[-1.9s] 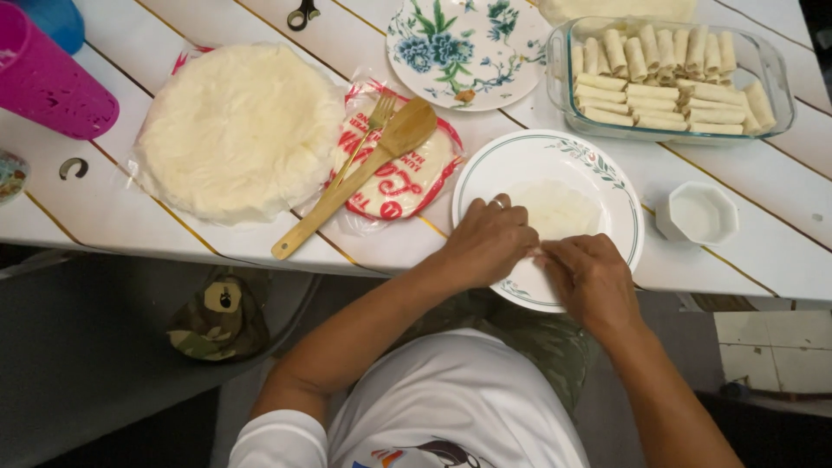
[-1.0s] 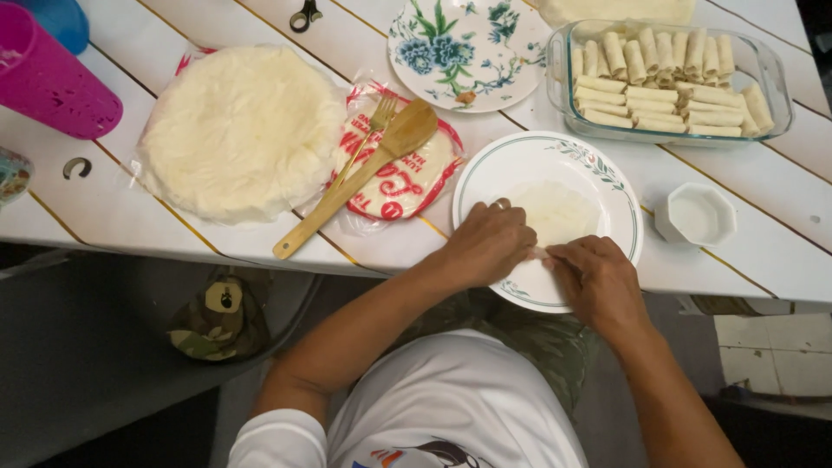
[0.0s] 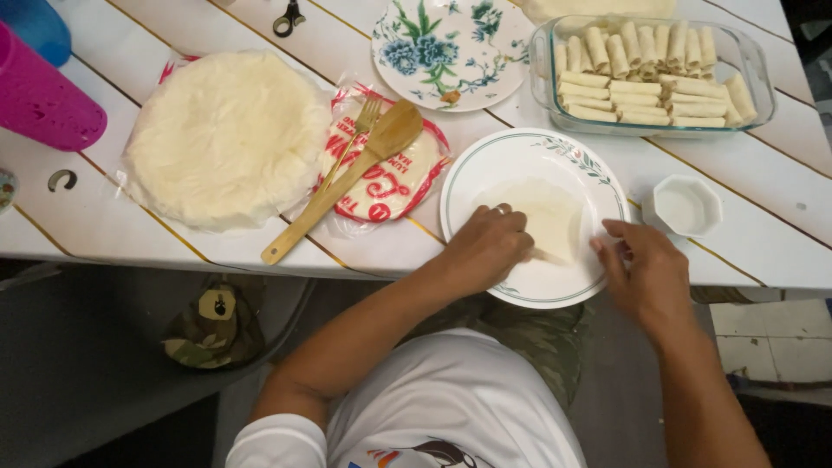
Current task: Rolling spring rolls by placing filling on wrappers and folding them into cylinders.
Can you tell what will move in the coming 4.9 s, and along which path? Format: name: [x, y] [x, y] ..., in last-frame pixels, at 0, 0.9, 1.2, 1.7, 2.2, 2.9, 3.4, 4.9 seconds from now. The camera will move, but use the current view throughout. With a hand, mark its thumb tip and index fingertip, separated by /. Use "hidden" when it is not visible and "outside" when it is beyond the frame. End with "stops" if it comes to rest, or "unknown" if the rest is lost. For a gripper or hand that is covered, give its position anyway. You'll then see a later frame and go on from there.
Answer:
thin spring roll wrapper with filling: [543, 221] [531, 219] [531, 219] [530, 219] [530, 217] [522, 214] [522, 215] [524, 230]
left hand: [533, 251]/[516, 256] [523, 249]/[511, 251] [522, 248]/[512, 251] [520, 250]/[513, 251] [520, 251]/[512, 251] [521, 250]/[512, 252] [518, 253]/[513, 250] [539, 204]/[553, 187]
right hand: [599, 245]/[608, 224] [558, 244]/[591, 200] [562, 248]/[596, 203] [551, 258]/[575, 206] [550, 256]/[570, 206] [544, 248]/[557, 223] [528, 262]/[540, 239] [538, 273]/[529, 258]

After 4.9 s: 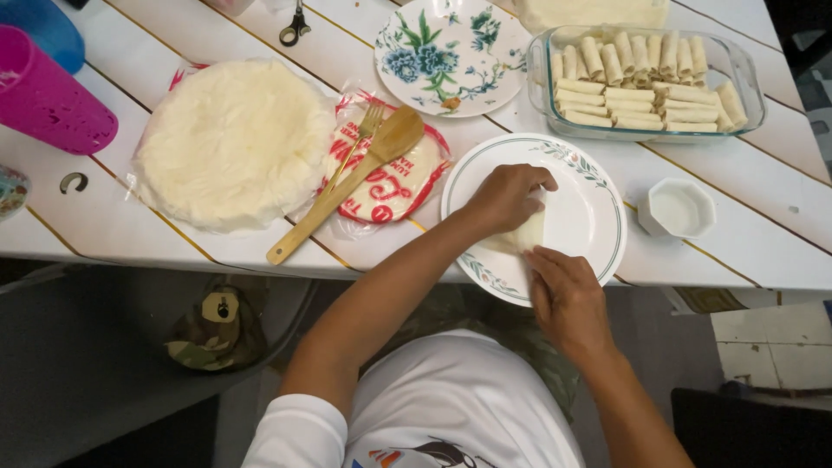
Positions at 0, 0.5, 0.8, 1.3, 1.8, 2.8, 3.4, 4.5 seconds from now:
left hand: [537, 205]/[550, 190] [534, 199]/[546, 185] [534, 201]/[545, 188] [534, 201]/[540, 187] [531, 202]/[536, 185] [522, 206]/[528, 180] [514, 205]/[524, 172] [514, 225]/[523, 215]
right hand: [536, 272]/[528, 257] [534, 273]/[526, 258] [532, 272]/[528, 253] [549, 244]/[538, 232] [530, 238]/[528, 215] [526, 238]/[528, 221] [528, 237]/[529, 220] [535, 241]/[531, 220]

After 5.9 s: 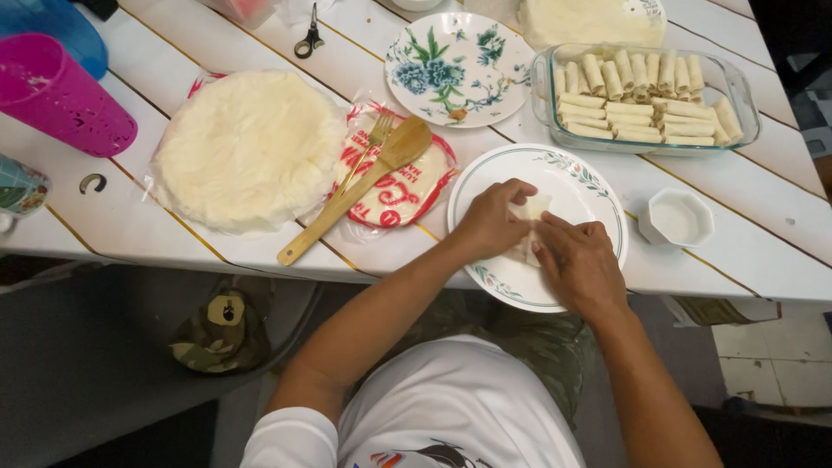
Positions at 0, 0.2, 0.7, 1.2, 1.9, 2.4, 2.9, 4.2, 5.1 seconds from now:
left hand: [523, 229]/[535, 192] [508, 236]/[532, 202] [520, 248]/[532, 234] [530, 238]/[535, 235] [524, 229]/[546, 209] [536, 237]/[550, 203] [522, 235]/[536, 196] [509, 252]/[507, 251] [505, 255]/[509, 253]

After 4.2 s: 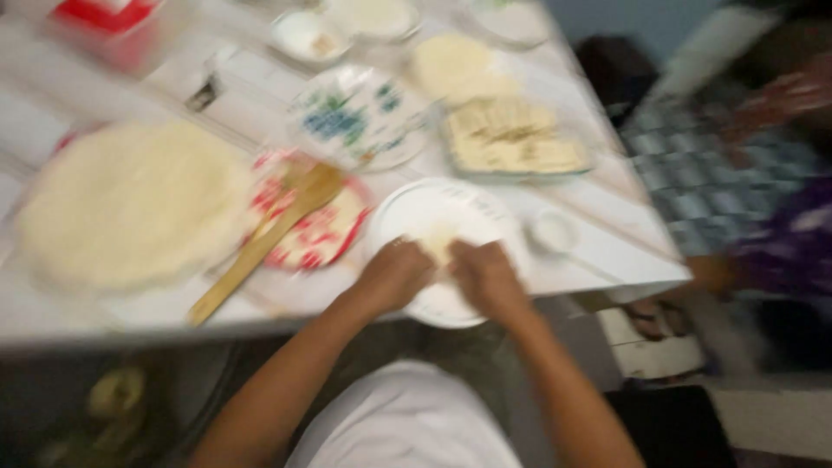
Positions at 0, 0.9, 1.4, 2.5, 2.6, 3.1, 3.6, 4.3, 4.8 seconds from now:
left hand: [431, 276]/[430, 275] [429, 279]/[432, 277] [431, 280]/[433, 275] [405, 280]/[410, 271] [405, 279]/[409, 273] [407, 274]/[410, 273] [407, 278]/[411, 272] [410, 273]/[414, 275] [410, 274]/[407, 275]
right hand: [451, 268]/[448, 254] [450, 270]/[450, 250] [447, 266]/[443, 254] [440, 268]/[437, 263] [440, 268]/[436, 263] [435, 284]/[428, 273] stops

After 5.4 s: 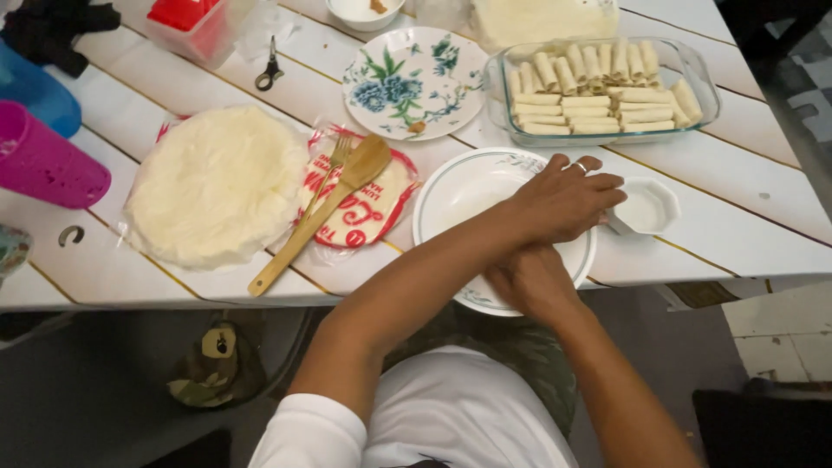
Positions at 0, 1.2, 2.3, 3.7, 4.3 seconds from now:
left hand: [606, 217]/[619, 197] [461, 257]/[461, 249] [453, 250]/[451, 255] [456, 252]/[459, 258] [468, 270]/[487, 259]
right hand: [478, 259]/[487, 259] [481, 264]/[475, 254] [475, 264]/[471, 256] [480, 270]/[470, 258] [493, 265]/[484, 241]

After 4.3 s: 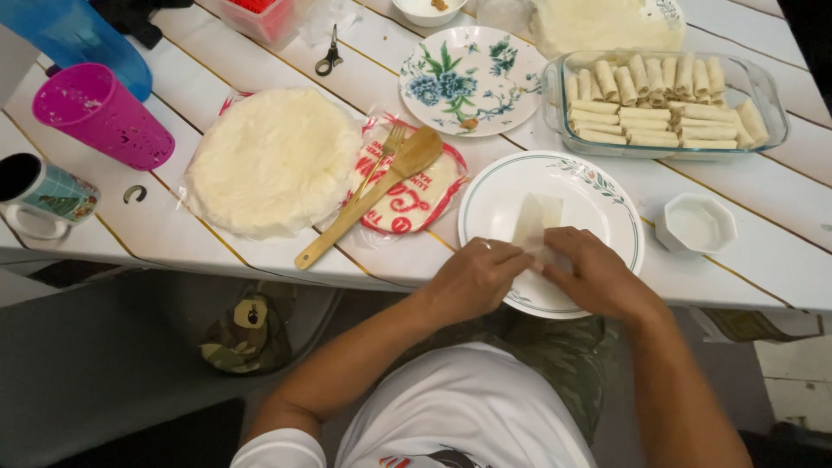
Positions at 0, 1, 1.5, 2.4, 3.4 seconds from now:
left hand: [516, 269]/[536, 261] [515, 281]/[528, 246] [513, 282]/[527, 253] stops
right hand: [541, 268]/[532, 244] [528, 234]/[539, 242] [532, 235]/[543, 243] [522, 230]/[542, 214] [555, 246]/[548, 238]

